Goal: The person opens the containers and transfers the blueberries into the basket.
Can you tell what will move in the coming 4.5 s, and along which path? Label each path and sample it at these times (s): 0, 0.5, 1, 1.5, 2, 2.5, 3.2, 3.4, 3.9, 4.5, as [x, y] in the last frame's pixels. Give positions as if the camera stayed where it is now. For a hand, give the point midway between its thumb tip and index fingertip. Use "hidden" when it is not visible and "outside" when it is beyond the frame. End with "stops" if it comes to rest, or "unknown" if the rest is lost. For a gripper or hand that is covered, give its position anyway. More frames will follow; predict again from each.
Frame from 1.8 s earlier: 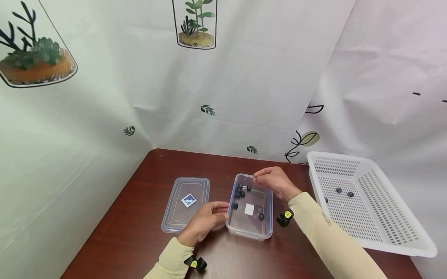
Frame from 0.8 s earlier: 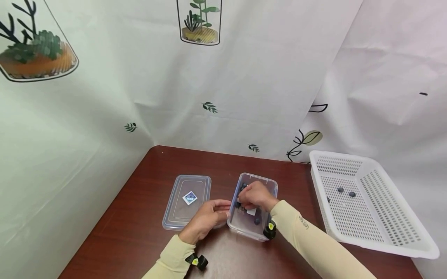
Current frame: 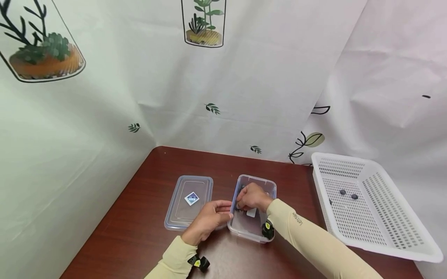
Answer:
blueberry: [238, 206] [243, 187] [285, 167] [339, 172] [348, 184] stops
right hand: [234, 208] [241, 189] [283, 166] [338, 173] [355, 186] [344, 181] [279, 174] [263, 179] [247, 190] [241, 195]

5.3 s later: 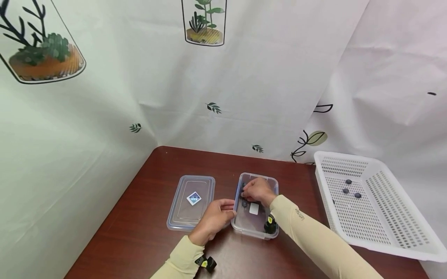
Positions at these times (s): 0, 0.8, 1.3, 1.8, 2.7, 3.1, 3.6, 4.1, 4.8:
blueberry: [243, 195] [266, 173] [325, 169] [347, 204] hidden hidden hidden hidden hidden
right hand: [240, 195] [265, 173] [328, 169] unknown

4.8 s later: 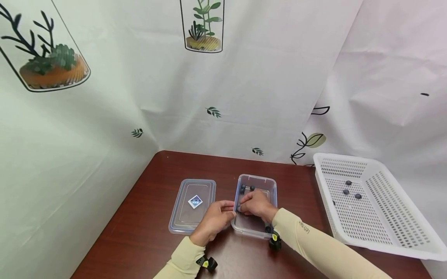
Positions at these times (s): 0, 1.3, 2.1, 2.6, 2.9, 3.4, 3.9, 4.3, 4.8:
blueberry: [240, 208] [326, 172] [363, 190] [337, 201] stops
right hand: [236, 210] [328, 171] [368, 189] [357, 185] [330, 176] [272, 178] [247, 184] [242, 191] [240, 192]

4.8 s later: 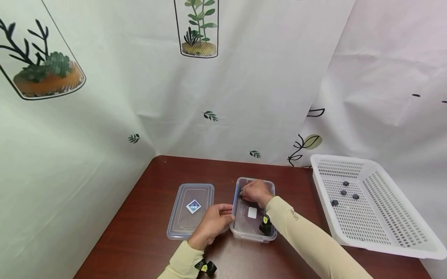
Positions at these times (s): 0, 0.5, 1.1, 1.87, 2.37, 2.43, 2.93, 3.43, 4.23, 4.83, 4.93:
blueberry: [241, 194] [240, 195] [249, 182] [323, 174] [354, 185] [356, 185] [336, 196] [336, 196] hidden hidden hidden
right hand: [239, 196] [237, 196] [246, 181] [326, 175] [356, 186] [357, 187] unknown

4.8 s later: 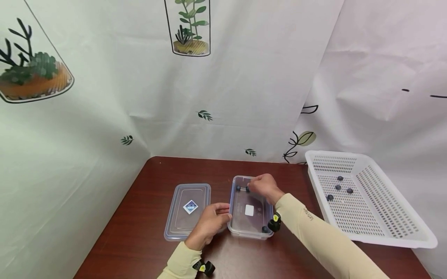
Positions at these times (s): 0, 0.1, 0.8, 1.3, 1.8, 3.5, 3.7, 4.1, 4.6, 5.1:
blueberry: [248, 189] [248, 189] [244, 191] [238, 190] [237, 191] [327, 165] [334, 168] [348, 174] hidden hidden
right hand: [246, 186] [247, 187] [245, 194] [235, 192] [233, 193] [328, 164] unknown

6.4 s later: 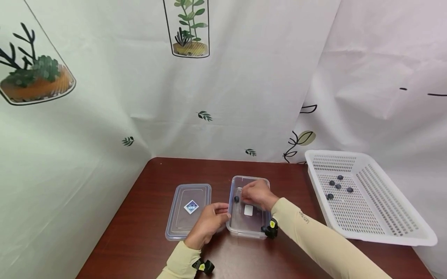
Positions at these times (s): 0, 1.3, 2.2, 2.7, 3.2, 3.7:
blueberry: [236, 199] [237, 197] [301, 172] [344, 175] [354, 183] hidden
right hand: [239, 195] [232, 199] [302, 171] [348, 175] [361, 181] [359, 179]

